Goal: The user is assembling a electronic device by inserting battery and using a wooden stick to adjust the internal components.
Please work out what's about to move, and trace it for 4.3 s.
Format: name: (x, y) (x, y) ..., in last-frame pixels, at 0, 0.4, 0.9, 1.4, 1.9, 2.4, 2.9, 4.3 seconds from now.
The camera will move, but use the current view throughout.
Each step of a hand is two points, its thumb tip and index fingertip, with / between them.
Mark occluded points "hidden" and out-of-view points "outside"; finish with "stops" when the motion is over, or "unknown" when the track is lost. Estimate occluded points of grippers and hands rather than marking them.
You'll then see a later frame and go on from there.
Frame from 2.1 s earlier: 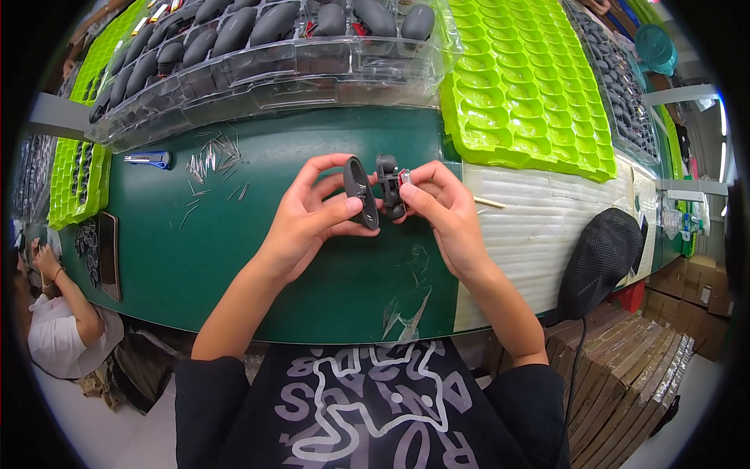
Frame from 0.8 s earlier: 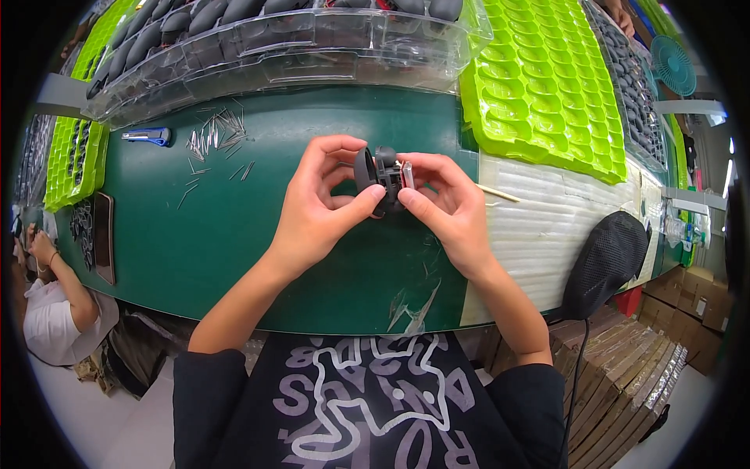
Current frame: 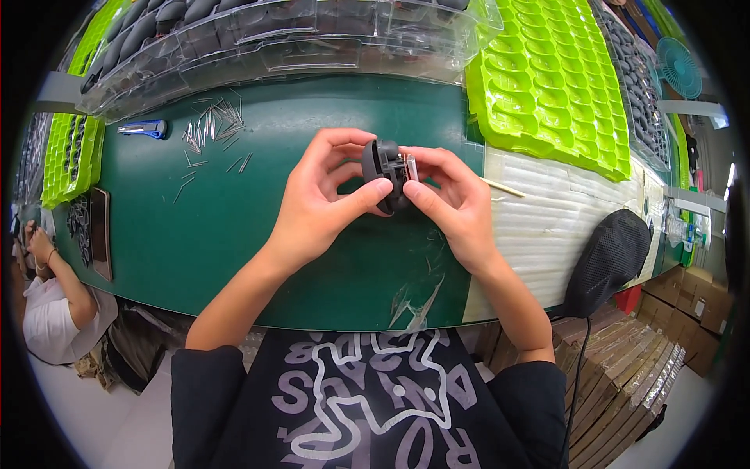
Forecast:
dark gray oval case lid: (373, 174) (374, 176) (375, 170) (376, 165) hidden hidden hidden (380, 193)
black case insert with battery: (395, 175) (394, 177) (396, 176) (384, 181) hidden hidden hidden (384, 206)
left hand: (386, 185)/(372, 139) (387, 185)/(372, 141) (390, 184)/(373, 141) (397, 196)/(378, 159) (399, 183)/(395, 140) (402, 190)/(416, 158) (402, 208)/(401, 169) (394, 230)/(400, 188)
right hand: (405, 190)/(402, 151) (405, 193)/(399, 156) (403, 192)/(400, 156) (385, 206)/(399, 181) (266, 150)/(250, 129) (254, 156)/(242, 151) (295, 146)/(292, 131) (430, 200)/(419, 187)

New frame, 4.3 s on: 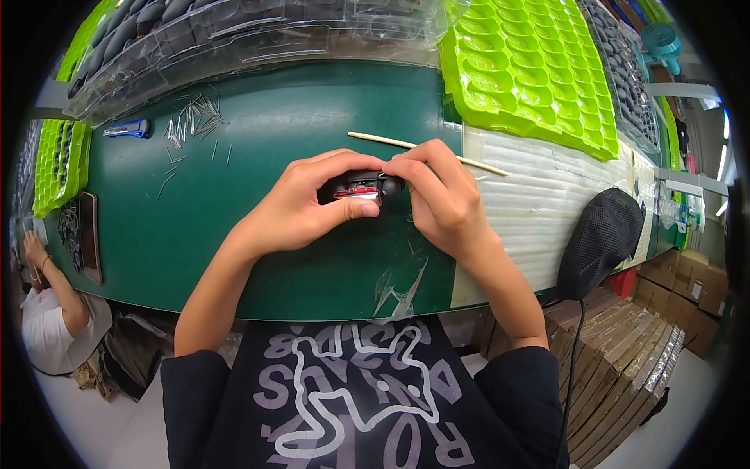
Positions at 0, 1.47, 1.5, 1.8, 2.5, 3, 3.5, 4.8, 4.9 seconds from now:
dark gray oval case lid: (357, 177) (361, 169) (358, 167) (314, 154) (318, 156) (318, 153) (321, 162) (333, 169) (332, 170)
black case insert with battery: (362, 190) (356, 183) (353, 180) (312, 165) (318, 168) (317, 167) (320, 174) (330, 189) (329, 190)
thin metal hinge pin: (384, 175) (385, 166) (382, 165) (342, 151) (350, 158) (347, 156) (349, 164) (353, 172) hidden
wooden stick: (428, 150) (428, 150) (428, 150) (430, 141) (435, 161) (436, 160) (432, 163) (429, 168) (426, 168)
left hand: (372, 213)/(378, 171) (364, 203)/(370, 162) (362, 203)/(368, 161) (327, 190)/(331, 148) (324, 198)/(334, 150) (325, 194)/(334, 149) (333, 205)/(343, 154) (340, 200)/(344, 159) (341, 201)/(345, 160)
right hand: (409, 182)/(395, 167) (404, 150)/(409, 127) (400, 150)/(406, 131) (403, 145)/(409, 140) (409, 160)/(415, 163) (413, 158)/(418, 158) (403, 165)/(408, 167) stops

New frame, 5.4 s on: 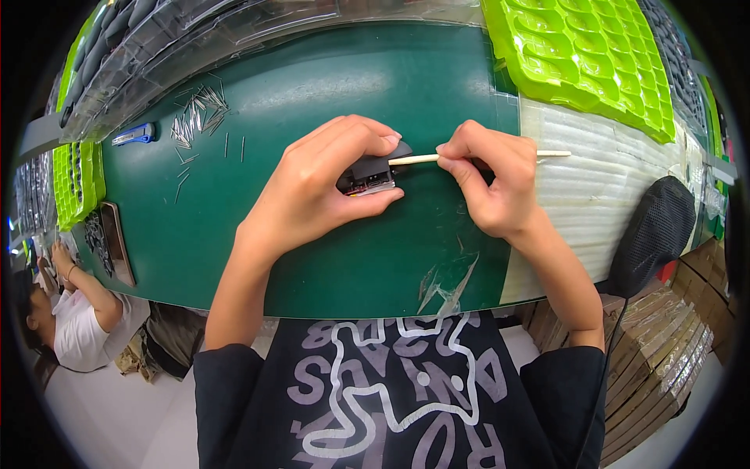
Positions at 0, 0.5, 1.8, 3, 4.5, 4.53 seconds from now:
wooden stick: (480, 155) (482, 157) (487, 139) stops
right hand: (448, 155)/(459, 160) (454, 156)/(465, 161) (435, 128)/(425, 116) (434, 126)/(425, 113) (446, 123)/(439, 112) (446, 123)/(439, 111)

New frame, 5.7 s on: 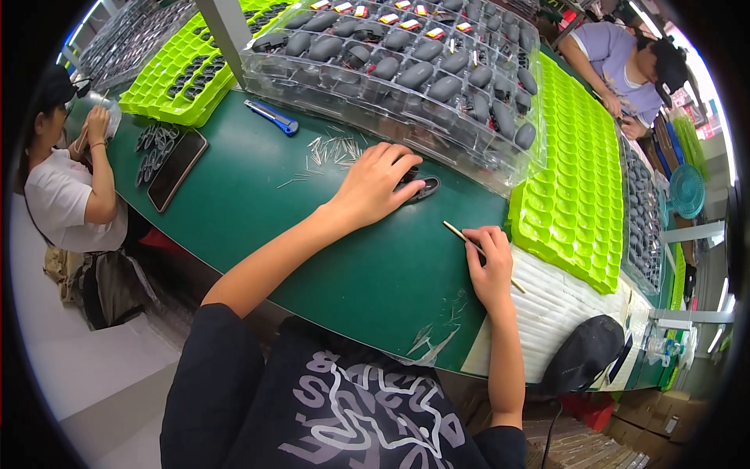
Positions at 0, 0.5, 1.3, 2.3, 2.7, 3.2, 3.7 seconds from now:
black case insert with battery: (405, 178) (386, 169) stops
lime green tray of case lids: (205, 59) (205, 59) (203, 49) (193, 53) (166, 93) (144, 124) (125, 165)
left hand: (419, 184)/(412, 163) (153, 114)/(150, 122) (170, 89)/(171, 89) (154, 98)/(159, 89) (130, 146)/(135, 133) (105, 201)/(110, 182) (98, 281)/(100, 257)
right hand: (470, 244)/(469, 235) (472, 248)/(472, 234) (362, 209)/(337, 192) (245, 176)/(236, 172) (241, 99)/(228, 105) (233, 93)/(214, 88) (210, 107)/(190, 109)

